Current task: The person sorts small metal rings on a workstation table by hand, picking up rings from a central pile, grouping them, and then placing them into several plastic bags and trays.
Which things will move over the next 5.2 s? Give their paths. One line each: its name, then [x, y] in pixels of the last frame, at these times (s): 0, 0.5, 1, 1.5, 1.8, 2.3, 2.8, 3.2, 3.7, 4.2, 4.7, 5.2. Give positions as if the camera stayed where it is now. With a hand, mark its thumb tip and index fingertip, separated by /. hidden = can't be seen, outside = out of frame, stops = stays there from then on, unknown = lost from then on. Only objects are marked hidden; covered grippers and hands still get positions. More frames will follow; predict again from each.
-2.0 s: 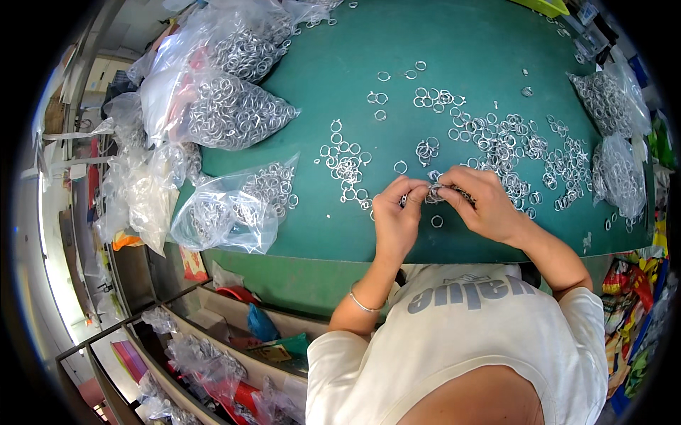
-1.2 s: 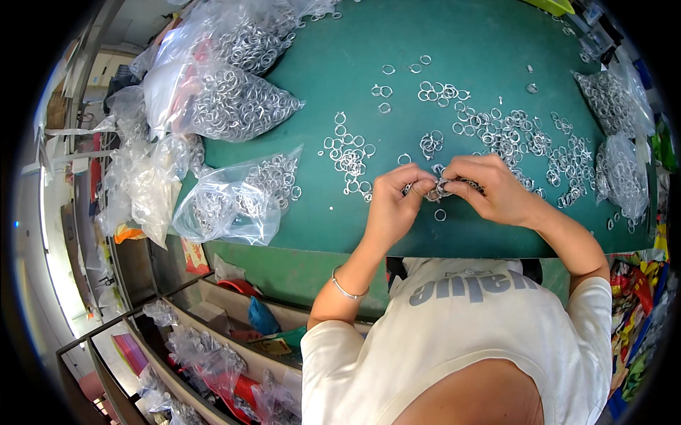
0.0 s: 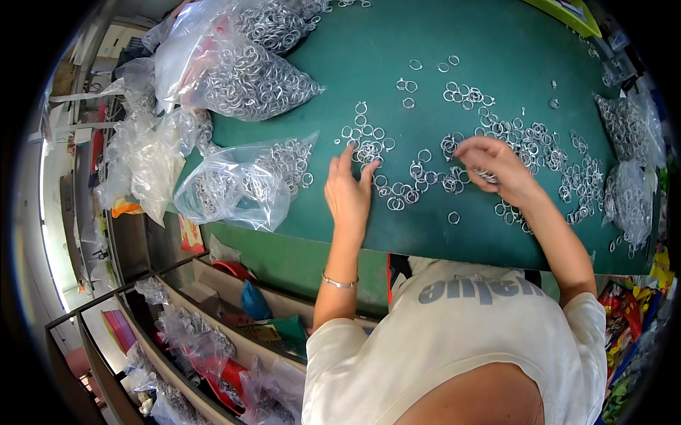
handful of silver rings: [485, 174] [476, 139] [438, 175] [436, 167] [434, 162] [440, 155] [424, 172] [266, 172] hidden hidden hidden hidden
small bunch of silver rings: [365, 152] [344, 153] [349, 190] [345, 187] [369, 179] [395, 184] [421, 175] [266, 172] hidden hidden hidden hidden
small tangle of silver rings: hidden hidden hidden hidden hidden hidden hidden [445, 176] [445, 176] [445, 176] [423, 171] [430, 174]
left hand: [372, 166]/[362, 154] [350, 157]/[353, 142] [345, 167]/[352, 150] [358, 169]/[364, 156] [377, 176]/[368, 160] [375, 172]/[388, 157] [399, 149]/[419, 136] [238, 147]/[249, 142] [157, 139]/[164, 137] [219, 174]/[213, 160] [365, 186]/[358, 174] [378, 187]/[385, 175]
right hand: [465, 159]/[459, 158] [477, 155]/[471, 142] [435, 183]/[428, 167] [404, 185]/[399, 175] [415, 167]/[412, 160] [447, 119]/[427, 133] [438, 158]/[419, 145] [435, 155]/[422, 143] [460, 141]/[452, 137] [450, 176]/[449, 166] [420, 176]/[415, 167] [401, 165]/[393, 149]

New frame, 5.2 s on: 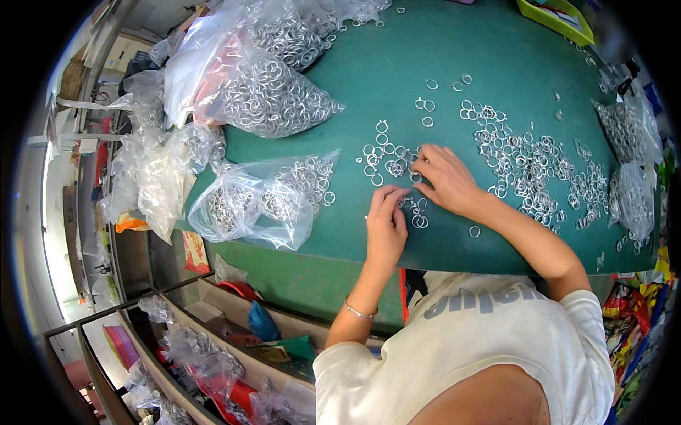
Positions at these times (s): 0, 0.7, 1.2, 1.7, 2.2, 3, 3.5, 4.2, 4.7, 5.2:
bunch of metal rings: [415, 170] [463, 117] [458, 105] [471, 100] [440, 173] [483, 168] [483, 168] hidden hidden hidden
few silver rings: hidden [362, 148] [382, 141] [362, 158] [389, 171] [398, 167] [398, 167] [398, 167] hidden hidden
small handful of metal rings: hidden hidden hidden hidden hidden hidden hidden hidden [443, 130] [438, 105]
handful of metal rings: hidden hidden hidden hidden hidden hidden hidden [518, 129] [550, 139] [512, 131]
left hand: [400, 204]/[407, 193] [375, 143]/[371, 140] [382, 147]/[383, 137] [350, 156]/[356, 148] [394, 189]/[388, 177] [392, 208]/[385, 195] [454, 168]/[450, 148] [496, 146]/[490, 133] [451, 112]/[456, 118] [456, 106]/[453, 106]
right hand: [421, 182]/[414, 166] [455, 106]/[447, 108] [445, 94]/[444, 104] [461, 82]/[459, 100] [450, 170]/[452, 165] [542, 179]/[545, 168] [520, 177]/[522, 165] [509, 126]/[509, 123] [534, 115]/[524, 116] [498, 132]/[497, 126]

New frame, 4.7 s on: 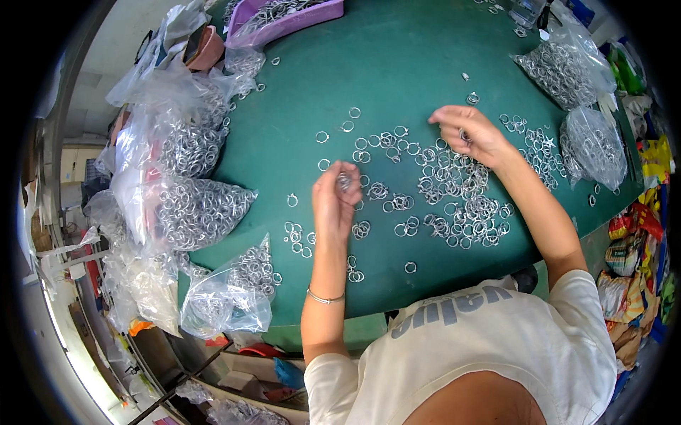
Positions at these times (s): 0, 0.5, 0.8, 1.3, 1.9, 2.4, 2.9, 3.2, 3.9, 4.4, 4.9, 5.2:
interlocked metal rings: [472, 99] [472, 99] [472, 99] [472, 99] [472, 99] [472, 99] [475, 109] [468, 155] [474, 212] [485, 249] [480, 293] [527, 231]
small handful of metal rings: [345, 183] [336, 154] [329, 174] [351, 170] [322, 147] [357, 191] [428, 188] [440, 169] [435, 218] [444, 261] [436, 306] [450, 255]
handful of metal rings: [465, 135] [423, 143] [418, 146] [409, 152] [369, 105] [471, 179] [497, 110] [492, 160] [498, 213] [514, 244] [510, 284] [536, 234]
left hand: [346, 162]/[355, 163] [353, 147]/[352, 146] [335, 166]/[336, 153] [371, 158]/[369, 148] [333, 134]/[332, 133] [366, 171]/[377, 164] [443, 164]/[451, 161] [463, 159]/[457, 146] [462, 202]/[458, 205] [475, 255]/[466, 259] [465, 301]/[462, 301] [470, 254]/[472, 251]
right hand: [437, 118]/[428, 123] [406, 152]/[405, 144] [370, 165]/[375, 155] [385, 144]/[384, 157] [356, 112]/[354, 102] [448, 152]/[441, 168] [477, 107]/[476, 106] [471, 157]/[470, 168] [482, 215]/[483, 216] [490, 251]/[491, 250] [489, 295]/[487, 292] [527, 235]/[523, 234]

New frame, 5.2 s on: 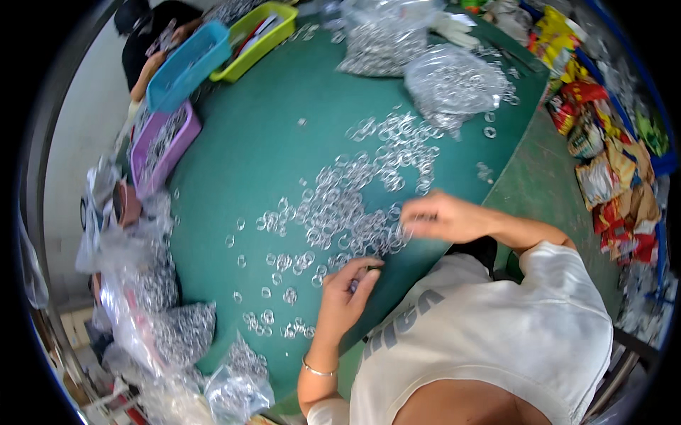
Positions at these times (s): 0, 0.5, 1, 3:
interlocked metal rings: [405, 225] [489, 131] [500, 120] [500, 120]
left hand: [373, 273]/[374, 268] [387, 252]/[372, 235] [361, 246]/[336, 230] [356, 239]/[345, 223]
right hand: [410, 227]/[413, 226] [498, 126]/[501, 132] [446, 166]/[439, 161] [406, 209]/[400, 198]

